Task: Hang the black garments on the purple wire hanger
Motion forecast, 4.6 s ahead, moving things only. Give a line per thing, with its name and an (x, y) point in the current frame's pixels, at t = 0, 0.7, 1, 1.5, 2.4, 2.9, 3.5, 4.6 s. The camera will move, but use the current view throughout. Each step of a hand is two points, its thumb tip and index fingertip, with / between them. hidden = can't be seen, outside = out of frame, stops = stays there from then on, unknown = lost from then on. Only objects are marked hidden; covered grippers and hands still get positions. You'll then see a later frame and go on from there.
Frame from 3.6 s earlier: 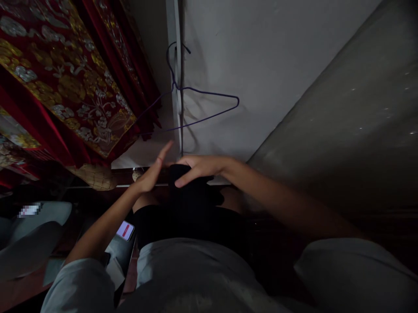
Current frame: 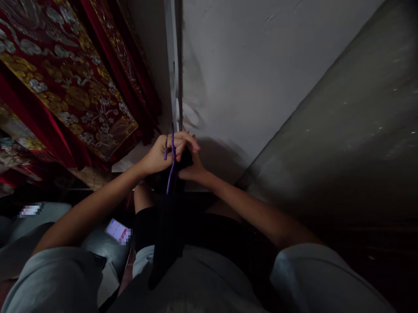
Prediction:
black zip-front top: (170, 217) (190, 147) (186, 154) (189, 149) (186, 147) (189, 148) (191, 147) (194, 151)
purple wire hanger: (172, 161) (191, 81) (183, 98) (188, 101) stops
left hand: (191, 153)/(176, 163) (161, 146)/(166, 136) (178, 164)/(180, 156) (186, 181)/(184, 178) (191, 172)/(191, 172) (190, 180)/(197, 178) (193, 181)/(189, 179) (183, 157)/(182, 155)

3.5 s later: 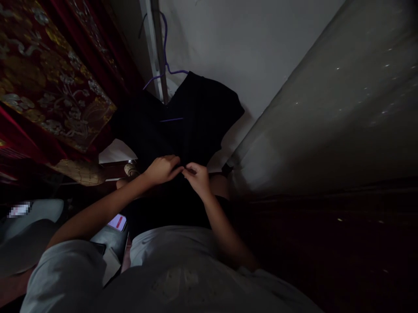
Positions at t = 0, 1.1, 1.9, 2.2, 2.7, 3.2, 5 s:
black zip-front top: (176, 130) (180, 135) (172, 140) (172, 142) (198, 133) (205, 144) (171, 182)
left hand: (181, 167)/(177, 165) (169, 142)/(168, 140) (163, 104)/(161, 108) (167, 105)/(163, 113) (173, 132)/(172, 142) (169, 93)/(155, 87) (158, 152)/(160, 160)
right hand: (182, 169)/(184, 172) (180, 170)/(184, 174) (164, 103)/(164, 99) (164, 100)/(170, 103) (295, 14)/(268, 38) (279, 142)/(297, 141) (178, 146)/(166, 160)

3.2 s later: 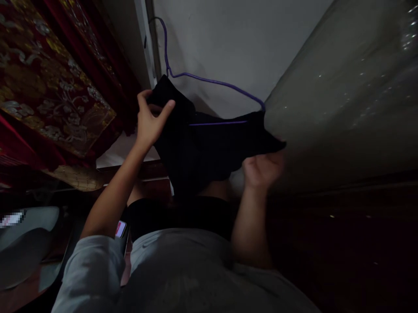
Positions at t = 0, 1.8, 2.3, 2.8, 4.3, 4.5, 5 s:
black zip-front top: (202, 148) (171, 186) (183, 171) (166, 157) (182, 142) (184, 139) (148, 171)
purple wire hanger: (196, 89) (196, 89) (196, 89) (196, 89) (196, 89) (196, 89) (111, 81)
left hand: (168, 100)/(153, 94) (158, 157)/(161, 164) (169, 172)/(162, 187) (135, 160)/(131, 162) (135, 105)/(132, 109) (135, 102)/(134, 107) (124, 83)/(147, 93)
right hand: (272, 145)/(288, 143) (177, 150)/(166, 164) (177, 149)/(169, 148) (174, 118)/(176, 123) (236, 76)/(208, 109) (223, 89)/(215, 104) (170, 182)/(163, 170)

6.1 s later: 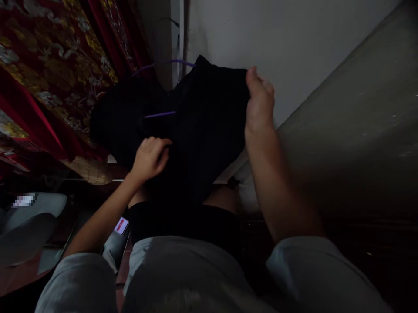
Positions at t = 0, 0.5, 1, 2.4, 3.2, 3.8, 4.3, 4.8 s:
black zip-front top: (183, 135) (193, 147) (187, 147) (187, 140) (182, 143) (189, 153) (180, 147) (180, 151)
left hand: (165, 151)/(170, 144) (183, 171)/(178, 172) (175, 174)/(154, 164) (189, 188)/(188, 189) (190, 182)/(188, 186) (191, 129)/(186, 112) (168, 105)/(169, 108) (129, 163)/(138, 171)
right hand: (249, 70)/(236, 81) (272, 87)/(260, 88) unknown

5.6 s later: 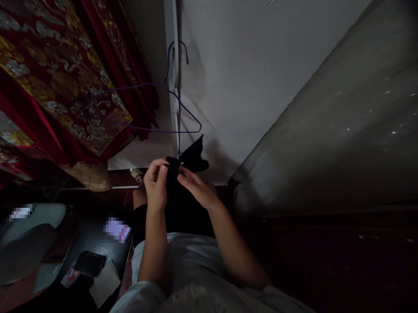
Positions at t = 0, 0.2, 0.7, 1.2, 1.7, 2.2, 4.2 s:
black zip-front top: (183, 187) (184, 186) (192, 169) (193, 160) (190, 162) (195, 160) (188, 144)
left hand: (164, 166)/(167, 166) (179, 163)/(179, 159) (173, 185)/(173, 187) (150, 170)/(150, 176) (137, 151)/(145, 148) (138, 160)/(144, 158) (140, 119)/(139, 119)
right hand: (173, 177)/(169, 172) (172, 178)/(171, 180) (186, 126)/(187, 129) (205, 126)/(216, 130) (209, 127)/(218, 133) (210, 123)/(216, 127) (268, 88)/(227, 113)

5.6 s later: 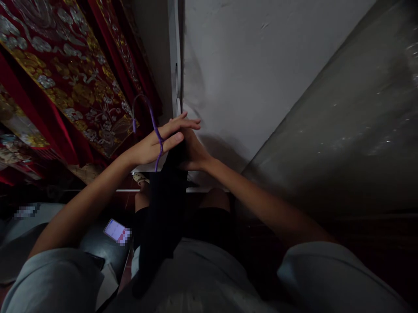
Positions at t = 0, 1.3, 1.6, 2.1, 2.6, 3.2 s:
black zip-front top: (163, 209) (184, 144) (187, 145) stops
purple wire hanger: (159, 148) (188, 102) stops
left hand: (188, 142)/(200, 133) (185, 173)/(183, 177) (183, 180)/(182, 176) (178, 179)/(165, 167) (185, 183)/(184, 184) (194, 181)/(194, 183)
right hand: (168, 162)/(166, 130) (191, 160)/(192, 153) (186, 184)/(186, 182) (187, 182)/(186, 185) (184, 182)/(183, 187) (206, 105)/(201, 123)

